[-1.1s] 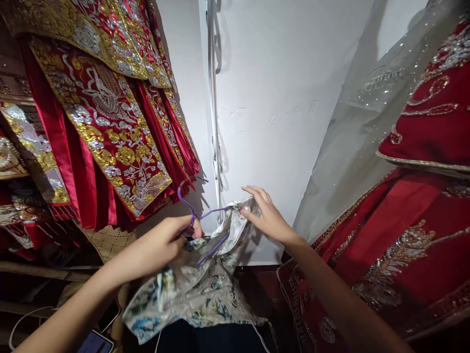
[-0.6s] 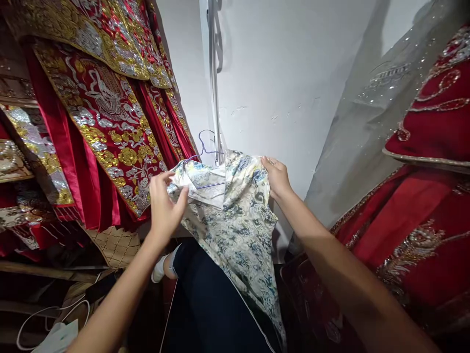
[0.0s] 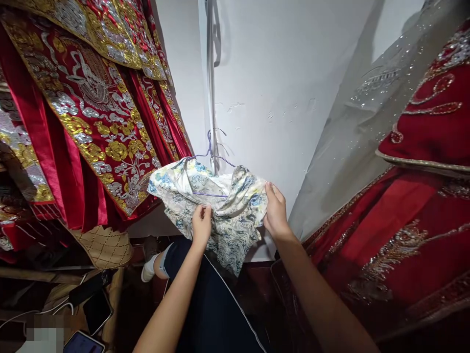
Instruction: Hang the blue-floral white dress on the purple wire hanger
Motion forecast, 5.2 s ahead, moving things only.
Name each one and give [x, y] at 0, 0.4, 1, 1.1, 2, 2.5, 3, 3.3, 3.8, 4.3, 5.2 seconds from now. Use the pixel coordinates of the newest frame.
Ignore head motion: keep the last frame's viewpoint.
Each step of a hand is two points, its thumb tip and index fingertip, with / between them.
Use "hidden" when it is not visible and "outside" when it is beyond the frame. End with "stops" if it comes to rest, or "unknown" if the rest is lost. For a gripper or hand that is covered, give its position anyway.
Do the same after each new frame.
blue-floral white dress: [220, 211] [214, 213] [212, 212] [212, 212] [215, 213] [215, 216] [214, 208] [217, 218] [210, 252] [214, 234] [221, 217]
purple wire hanger: [211, 167] [202, 174] stops
left hand: [211, 207]/[210, 214] [204, 237]/[204, 246] [209, 245]/[209, 255] [209, 246]/[210, 255] [220, 248]/[222, 252] [206, 172]/[208, 173] [166, 211]/[167, 212] [188, 221]/[188, 227] [205, 220]/[208, 216] [188, 236]/[178, 237] [174, 179]/[185, 175]
right hand: [268, 181]/[261, 180] [240, 237]/[242, 234] [216, 243]/[215, 252] [214, 243]/[213, 252] [219, 173]/[217, 180] [212, 182]/[211, 190] [211, 224]/[211, 233] [223, 213]/[223, 214] [212, 230]/[201, 234] [224, 194]/[219, 185] [248, 186]/[259, 166]

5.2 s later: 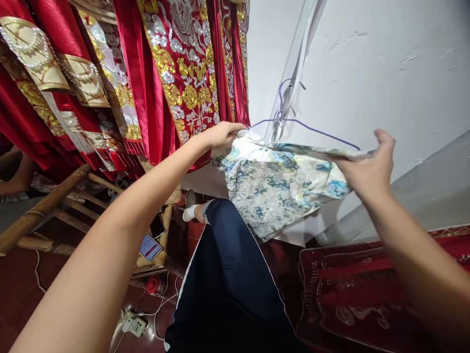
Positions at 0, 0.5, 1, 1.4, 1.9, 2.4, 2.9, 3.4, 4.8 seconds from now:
blue-floral white dress: [275, 188] [280, 187] [282, 187] [291, 192] [238, 244] [281, 178] [264, 181] [265, 179] [274, 184]
purple wire hanger: [286, 127] [289, 116] [291, 119] [266, 124] [281, 164] [313, 114] [298, 130] stops
left hand: [236, 138]/[247, 136] [228, 130]/[229, 131] [230, 138]/[234, 135] [245, 135]/[244, 139] [313, 147]/[327, 151] unknown
right hand: [323, 162]/[353, 138] [346, 144]/[333, 152] [373, 147]/[339, 150] [397, 120]/[327, 135] [275, 183]/[296, 151] [321, 151]/[352, 114] [282, 199]/[275, 204] [268, 212]/[267, 223] [267, 223]/[269, 232]

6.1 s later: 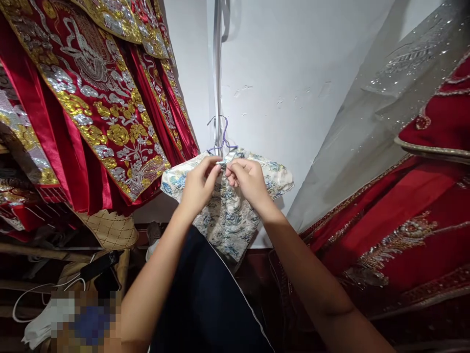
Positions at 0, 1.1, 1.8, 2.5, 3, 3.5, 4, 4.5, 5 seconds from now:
blue-floral white dress: [226, 204] [223, 236] [217, 229] [227, 212] [237, 216] [240, 209] [240, 204] [198, 248] [229, 207]
purple wire hanger: [223, 148] [223, 148] [223, 148] [230, 159] [221, 156] [221, 153] [227, 134] [183, 203] [205, 145]
left hand: [221, 171]/[223, 164] [217, 210]/[221, 213] [189, 225]/[187, 232] [186, 173]/[195, 164] [181, 163]/[186, 154] [195, 161]/[193, 151] [207, 149]/[208, 147] [176, 209]/[183, 212] [179, 171]/[172, 158]
right hand: [229, 166]/[227, 176] [229, 223]/[220, 223] [226, 179]/[223, 181] [262, 186]/[266, 165] [276, 179]/[277, 180] [272, 166]/[268, 171] [271, 181]/[263, 169] [241, 192]/[238, 183] [267, 137]/[260, 146]

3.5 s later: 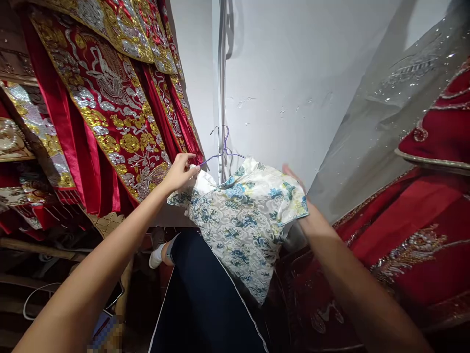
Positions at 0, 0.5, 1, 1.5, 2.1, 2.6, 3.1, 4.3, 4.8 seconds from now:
blue-floral white dress: [242, 216] [241, 210] [199, 252] [231, 214] [229, 213] [218, 211] [216, 210] [222, 207] [226, 206]
purple wire hanger: [224, 161] [229, 144] [187, 208] [208, 153] [219, 169] stops
left hand: [199, 168]/[198, 158] [211, 157]/[212, 155] [179, 214]/[186, 217] [183, 178]/[178, 165] [208, 199]/[206, 200] [206, 231]/[203, 233] [214, 242]/[214, 231] [223, 245]/[225, 244] [229, 243]/[231, 243]
right hand: [273, 175]/[270, 179] [271, 189]/[263, 177] [243, 199]/[240, 190] [269, 146]/[262, 155] [276, 183]/[267, 182] [238, 220]/[237, 225] [222, 236]/[221, 248] [224, 215]/[227, 224] [232, 237]/[232, 247]

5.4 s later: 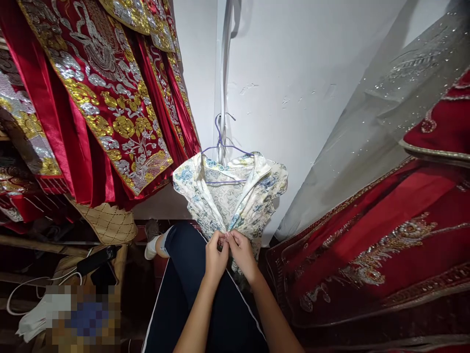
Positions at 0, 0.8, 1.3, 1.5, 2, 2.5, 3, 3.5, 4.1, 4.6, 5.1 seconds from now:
blue-floral white dress: [230, 201] [225, 202] [230, 204] [225, 203] [219, 207] [235, 241] [224, 215] [221, 205] [232, 204] [239, 204] [235, 201]
purple wire hanger: [222, 158] [222, 158] [222, 158] [222, 158] [222, 158] [222, 158] [222, 158] [230, 159] [223, 154] [219, 147] [221, 146]
left hand: [228, 240]/[228, 246] [234, 243]/[231, 246] [226, 164]/[226, 167] [184, 157]/[186, 161] [176, 215]/[179, 217] [237, 219]/[241, 208] [200, 233]/[188, 235] [183, 188]/[182, 190] [186, 162]/[191, 161] [185, 156]/[187, 158] [182, 159]/[186, 160]
right hand: [227, 234]/[230, 244] [235, 157]/[234, 165] [227, 168]/[226, 176] [226, 189]/[228, 197] [223, 226]/[225, 238] [246, 217]/[226, 215] [242, 178]/[237, 166] [249, 182]/[252, 184] [266, 175]/[269, 163] unknown

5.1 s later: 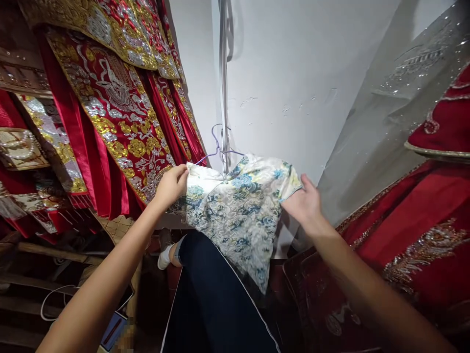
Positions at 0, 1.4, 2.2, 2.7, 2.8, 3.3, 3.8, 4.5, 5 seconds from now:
blue-floral white dress: [239, 211] [222, 214] [218, 211] [219, 213] [220, 208] [233, 207] [235, 212] [225, 205] [232, 217]
purple wire hanger: [220, 160] [237, 163] [223, 167] stops
left hand: [187, 173]/[191, 173] [183, 185]/[196, 190] [198, 239]/[201, 234] [199, 245]/[192, 235] [202, 249]/[187, 237] [231, 246]/[234, 246] [221, 205]/[217, 189] [184, 163]/[186, 164] [194, 215]/[194, 219]
right hand: [303, 171]/[274, 169] [260, 185]/[268, 157] [232, 235]/[230, 229] [236, 234]/[238, 247] [236, 238]/[238, 250] [234, 209]/[233, 218] [227, 178]/[225, 189] [227, 198]/[227, 208] [233, 229]/[232, 241]

